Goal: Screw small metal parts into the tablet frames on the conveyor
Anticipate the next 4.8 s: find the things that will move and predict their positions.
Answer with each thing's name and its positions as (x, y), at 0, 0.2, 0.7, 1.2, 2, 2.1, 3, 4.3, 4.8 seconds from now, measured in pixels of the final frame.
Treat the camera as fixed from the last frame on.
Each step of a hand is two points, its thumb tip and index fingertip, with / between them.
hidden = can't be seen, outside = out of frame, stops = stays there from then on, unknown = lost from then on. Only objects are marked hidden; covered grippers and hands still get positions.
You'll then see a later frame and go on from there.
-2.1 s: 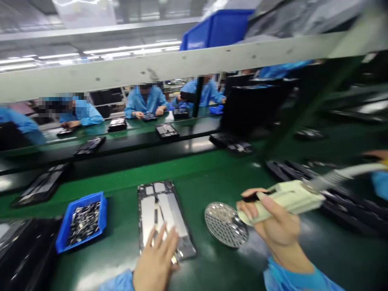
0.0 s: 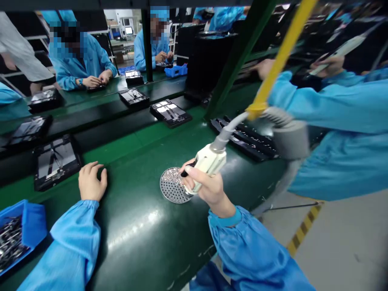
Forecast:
cream electric screwdriver: (205, 167) (222, 159) (202, 179) (198, 174) (146, 231) (141, 232) (130, 243) (216, 170) (211, 171)
black tablet frame: (170, 112) (170, 112) (166, 112) (163, 112) (126, 210) stops
left hand: (105, 169)/(104, 167) (121, 160)/(121, 160) unknown
right hand: (185, 168)/(186, 173) (196, 158)/(197, 168) (184, 185)/(179, 182) (182, 173)/(183, 169) (122, 236)/(127, 231) (119, 239)/(123, 232) (115, 245)/(113, 242) (197, 166)/(194, 171) (193, 170)/(194, 173)

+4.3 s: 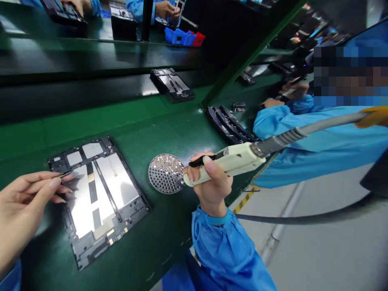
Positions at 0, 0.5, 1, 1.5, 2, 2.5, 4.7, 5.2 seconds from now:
cream electric screwdriver: (226, 164) (219, 165) (189, 176) (8, 123) (14, 128) outside (243, 169) (218, 168)
black tablet frame: (173, 84) (173, 84) (173, 84) (173, 84) (173, 84) (173, 84) (173, 84) (118, 90)
small metal bracket: hidden (55, 161) (67, 158) (74, 157) (75, 157) (74, 158) hidden hidden
right hand: (204, 157)/(194, 161) (199, 161)/(193, 163) (173, 168)/(160, 166) outside outside/(3, 136) outside (214, 169)/(194, 166) (203, 165)/(189, 162)

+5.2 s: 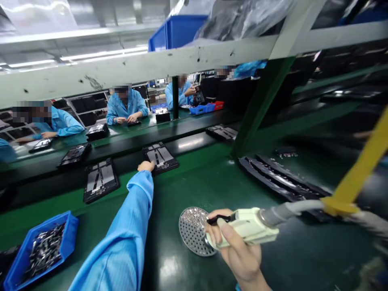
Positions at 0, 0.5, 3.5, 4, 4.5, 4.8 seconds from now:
cream electric screwdriver: (242, 228) (245, 228) (215, 227) (214, 227) (210, 225) (212, 229)
black tablet frame: (160, 158) (146, 166) (147, 249) stops
small metal bracket: hidden hidden hidden hidden (98, 214) (119, 206)
left hand: (154, 161)/(149, 161) (135, 168)/(132, 165) unknown
right hand: (223, 221)/(212, 217) (224, 218)/(216, 218) (192, 221)/(196, 222) (190, 220)/(197, 219) (186, 221)/(195, 221) (200, 217)/(198, 221)

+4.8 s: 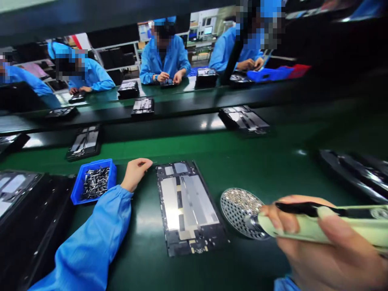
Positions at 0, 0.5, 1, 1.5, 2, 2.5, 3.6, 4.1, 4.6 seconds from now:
cream electric screwdriver: (333, 224) (238, 170) (162, 144) (160, 145) (279, 172) (360, 216) (287, 203) (369, 226) (351, 224)
black tablet frame: (188, 206) (188, 206) (188, 206) (188, 206) (188, 208) (177, 176) (136, 130) (96, 140) (96, 140)
black tablet frame: (244, 120) (244, 120) (244, 120) (244, 120) (244, 120) (244, 120) (244, 120) (197, 125) hidden
small metal bracket: (154, 164) (164, 167) (164, 167) (163, 168) hidden hidden hidden hidden hidden
left hand: (155, 162)/(151, 165) (160, 167)/(159, 169) (161, 170)/(162, 170) (162, 171)/(162, 170) (177, 198)/(180, 186) (185, 203)/(190, 186) (155, 146)/(152, 140) (192, 129)/(186, 130) unknown
right hand: (315, 205)/(286, 205) (209, 163)/(202, 167) (147, 138)/(152, 145) (147, 141)/(152, 148) (251, 159)/(229, 162) (310, 192)/(292, 192) (252, 191)/(267, 211) (332, 210)/(292, 201) (315, 205)/(291, 198)

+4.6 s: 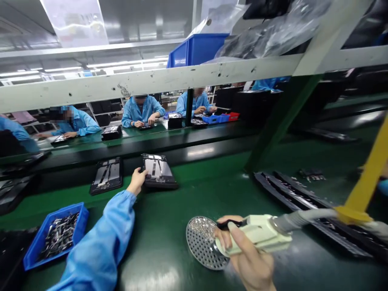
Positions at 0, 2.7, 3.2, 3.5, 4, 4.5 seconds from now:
cream electric screwdriver: (253, 235) (237, 233) (238, 233) (224, 236) (152, 204) (121, 184)
small metal bracket: hidden hidden (129, 194) (127, 203) (132, 207) (134, 205)
right hand: (232, 223)/(223, 220) (218, 229)/(213, 230) (219, 231)/(215, 233) (225, 221)/(213, 223) (142, 202)/(142, 206) (108, 180)/(114, 186)

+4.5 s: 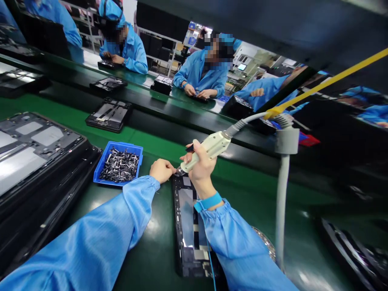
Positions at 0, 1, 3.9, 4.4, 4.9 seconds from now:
cream electric screwdriver: (206, 152) outside outside (368, 285) outside
black tablet frame: (194, 222) (199, 221) (145, 121) stops
left hand: (174, 171)/(175, 173) (186, 194)/(190, 186) unknown
right hand: (193, 140)/(189, 148) (365, 235)/(295, 212) (342, 257)/(327, 273) (327, 250)/(316, 264) outside/(347, 279)

